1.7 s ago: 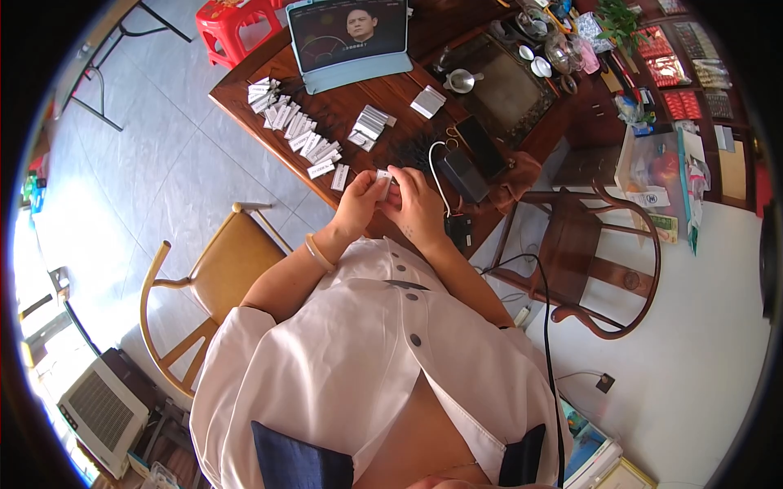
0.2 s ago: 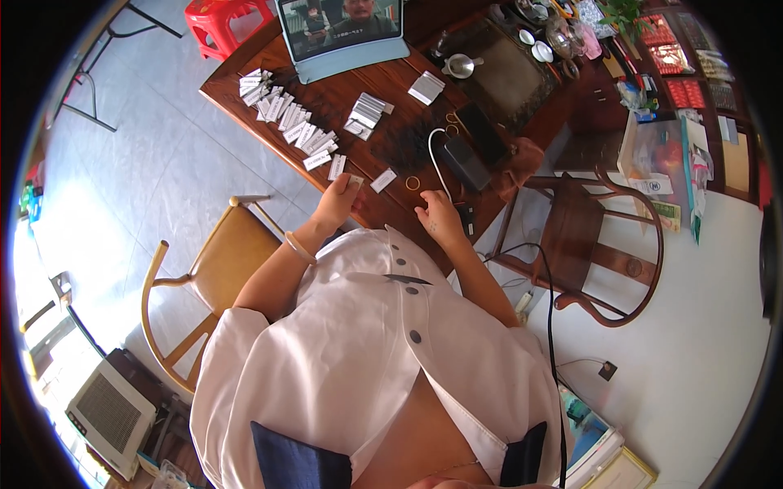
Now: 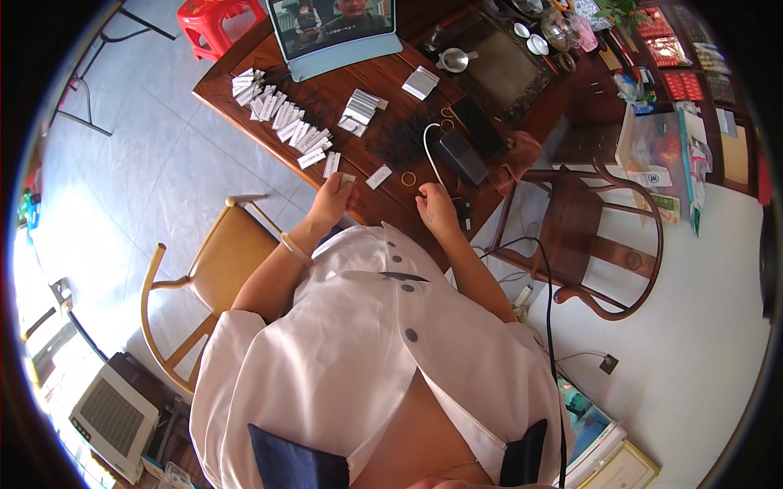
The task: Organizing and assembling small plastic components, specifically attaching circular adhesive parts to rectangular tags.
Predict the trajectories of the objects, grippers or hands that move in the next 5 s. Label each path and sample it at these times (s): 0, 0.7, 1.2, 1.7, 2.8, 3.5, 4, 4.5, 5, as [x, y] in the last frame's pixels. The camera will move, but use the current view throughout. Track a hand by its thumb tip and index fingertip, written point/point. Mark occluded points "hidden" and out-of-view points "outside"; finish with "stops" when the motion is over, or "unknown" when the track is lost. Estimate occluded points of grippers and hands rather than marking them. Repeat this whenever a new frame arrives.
white rectangular tag: [347, 178] [344, 179] [349, 164] [357, 166] [377, 165] hidden hidden [390, 179] [390, 181]
thin black string loop: hidden hidden [405, 182] [380, 176] [385, 168] [381, 162] [388, 171] [397, 173] [398, 177]
left hand: [351, 182]/[354, 184] [355, 184]/[348, 183] [367, 173]/[356, 168] [374, 176]/[364, 171] [378, 172]/[377, 162] [365, 176]/[374, 156] [381, 186]/[384, 174] [385, 186]/[392, 181] [384, 183]/[390, 179]
right hand: [418, 197]/[422, 188] [410, 172]/[414, 171] [410, 188]/[415, 187] [381, 187]/[384, 172] [387, 171]/[393, 169] [382, 170]/[382, 174] [394, 168]/[393, 166] [402, 167]/[399, 158] [407, 178]/[402, 168]

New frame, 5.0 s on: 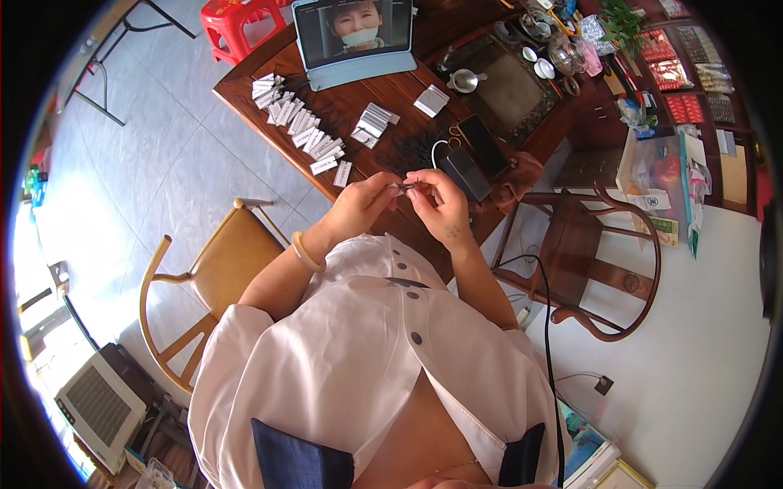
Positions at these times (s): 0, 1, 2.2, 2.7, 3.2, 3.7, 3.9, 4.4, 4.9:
white rectangular tag: [399, 189] hidden [401, 189] [404, 200] [398, 190] [399, 192] [400, 194] [400, 203] [400, 211]
thin black string loop: [407, 186] [416, 183] [426, 180] [424, 184] [430, 181] [404, 186] [405, 186] [406, 193] [408, 201]
left hand: [394, 191]/[399, 188] [401, 196]/[400, 190] [399, 195]/[396, 194] [401, 205]/[400, 206] [394, 194]/[393, 196] [397, 194]/[397, 197] [398, 201]/[398, 196] [399, 201]/[400, 186] [396, 186]/[400, 186]
right hand: [415, 188]/[412, 177] [422, 182]/[423, 175] [430, 175]/[429, 175] [415, 188]/[408, 189] [426, 180]/[420, 182] [414, 184]/[408, 185] [412, 189]/[409, 185] [405, 196]/[406, 190] [396, 207]/[398, 201]

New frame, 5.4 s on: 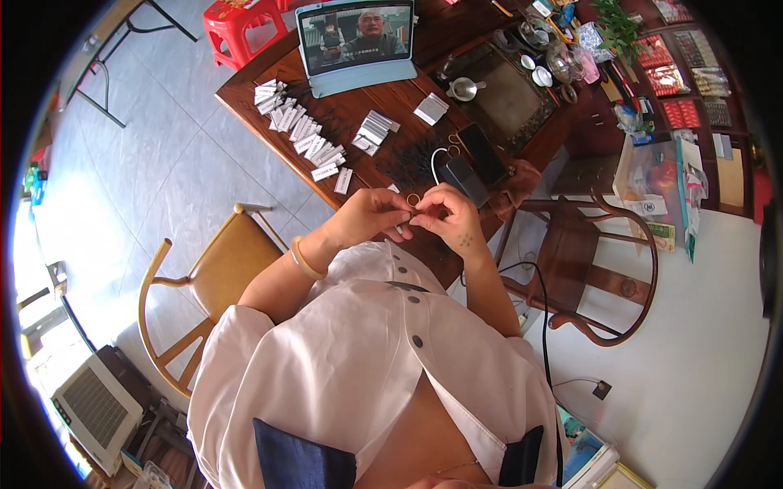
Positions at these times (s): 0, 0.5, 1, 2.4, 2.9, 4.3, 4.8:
white rectangular tag: [401, 227] [408, 205] hidden hidden hidden [355, 210] [350, 192]
thin black string loop: [410, 216] [410, 197] [422, 188] [410, 194] [408, 197] hidden hidden
left hand: [406, 211]/[409, 212] [399, 196]/[404, 196] [404, 194]/[413, 191] [404, 199]/[409, 202] [398, 201]/[404, 205] [366, 212]/[364, 206] [354, 176]/[354, 165]
right hand: [414, 215]/[423, 204] [412, 204]/[417, 198] [428, 189]/[431, 185] [421, 188]/[415, 188] [410, 199]/[405, 195] [381, 198]/[381, 196] [398, 204]/[398, 195]

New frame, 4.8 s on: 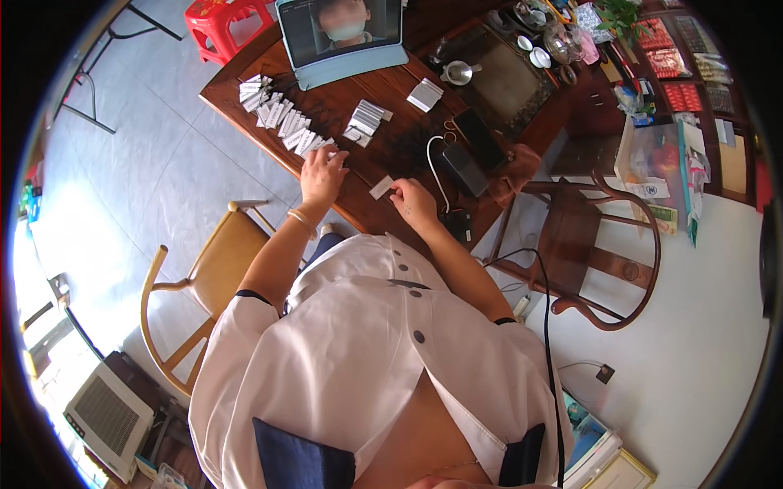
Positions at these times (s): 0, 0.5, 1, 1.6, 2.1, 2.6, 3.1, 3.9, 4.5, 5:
white rectangular tag: [340, 191] [332, 176] stops
white rectangular tag: [382, 187] [379, 198] [376, 184] [335, 167] [333, 159] [343, 170] [383, 195] [382, 207] [380, 202] [357, 200]
small stack of white tags: hidden hidden hidden [431, 96] [431, 91] [413, 120] [401, 204] [396, 227] [401, 221] [411, 201]
left hand: [346, 169]/[346, 157] [358, 184]/[357, 177] [375, 187]/[375, 184] [333, 168]/[334, 162] [329, 159]/[329, 152] [343, 170]/[344, 165] [382, 193]/[392, 190] [384, 203]/[389, 204] [383, 198]/[388, 198] [359, 197]/[362, 196]
right hand: [394, 195]/[394, 186] [384, 185]/[384, 183] [411, 161]/[415, 153] [425, 110]/[431, 99] [424, 113]/[429, 101] [421, 131]/[424, 116] [404, 220]/[410, 203] [398, 238]/[394, 215] [397, 235]/[405, 205] [401, 216]/[422, 191]

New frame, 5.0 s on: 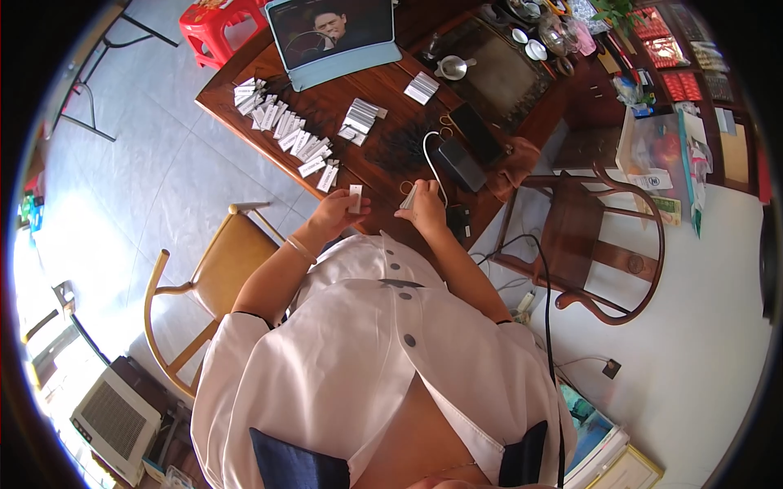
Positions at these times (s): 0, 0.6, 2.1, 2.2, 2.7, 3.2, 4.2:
white rectangular tag: [355, 198] [360, 193] [387, 194] [386, 189] [381, 185] [378, 202] [383, 201]
left hand: [356, 195]/[360, 194] [365, 190]/[366, 188] [388, 197]/[392, 194] [385, 193]/[390, 189] [381, 186]/[385, 179] [374, 181]/[393, 189] [377, 201]/[399, 201]
right hand: [400, 214]/[420, 187] [407, 214]/[425, 185] [393, 193]/[401, 184] [390, 197]/[397, 178] [381, 206]/[389, 170] [380, 216]/[385, 177] [381, 221]/[389, 180]

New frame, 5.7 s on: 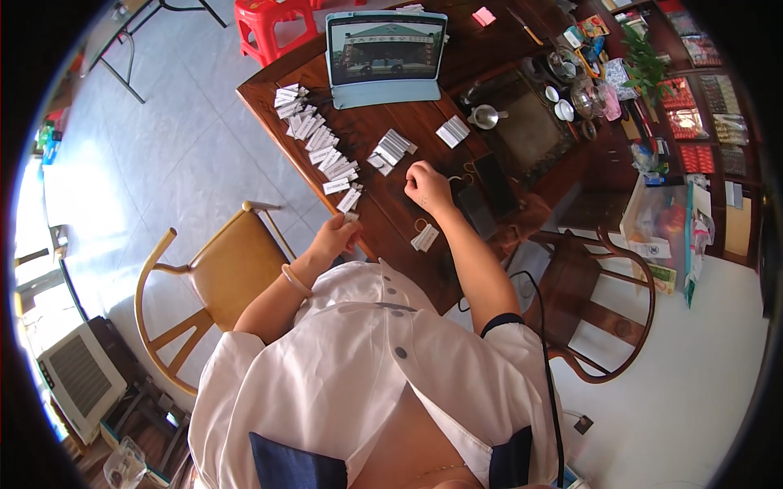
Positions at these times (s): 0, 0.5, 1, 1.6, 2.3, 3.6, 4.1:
white rectangular tag: [351, 218] [365, 210] [363, 191] [357, 188] [364, 198] [392, 204] hidden
thin black string loop: hidden [435, 179] [406, 198] [412, 213] [422, 220] [399, 211] [397, 207]
left hand: [358, 222]/[358, 229] [375, 214]/[373, 219] [386, 202]/[376, 193] [381, 194]/[371, 189] [382, 211]/[370, 205] [393, 212]/[390, 219] [390, 219]/[395, 206]
right hand: [411, 180]/[413, 179] [432, 183]/[434, 179] [411, 202]/[412, 198] [414, 217]/[418, 211] [426, 225]/[430, 220] [403, 215]/[411, 217] [400, 214]/[408, 215]

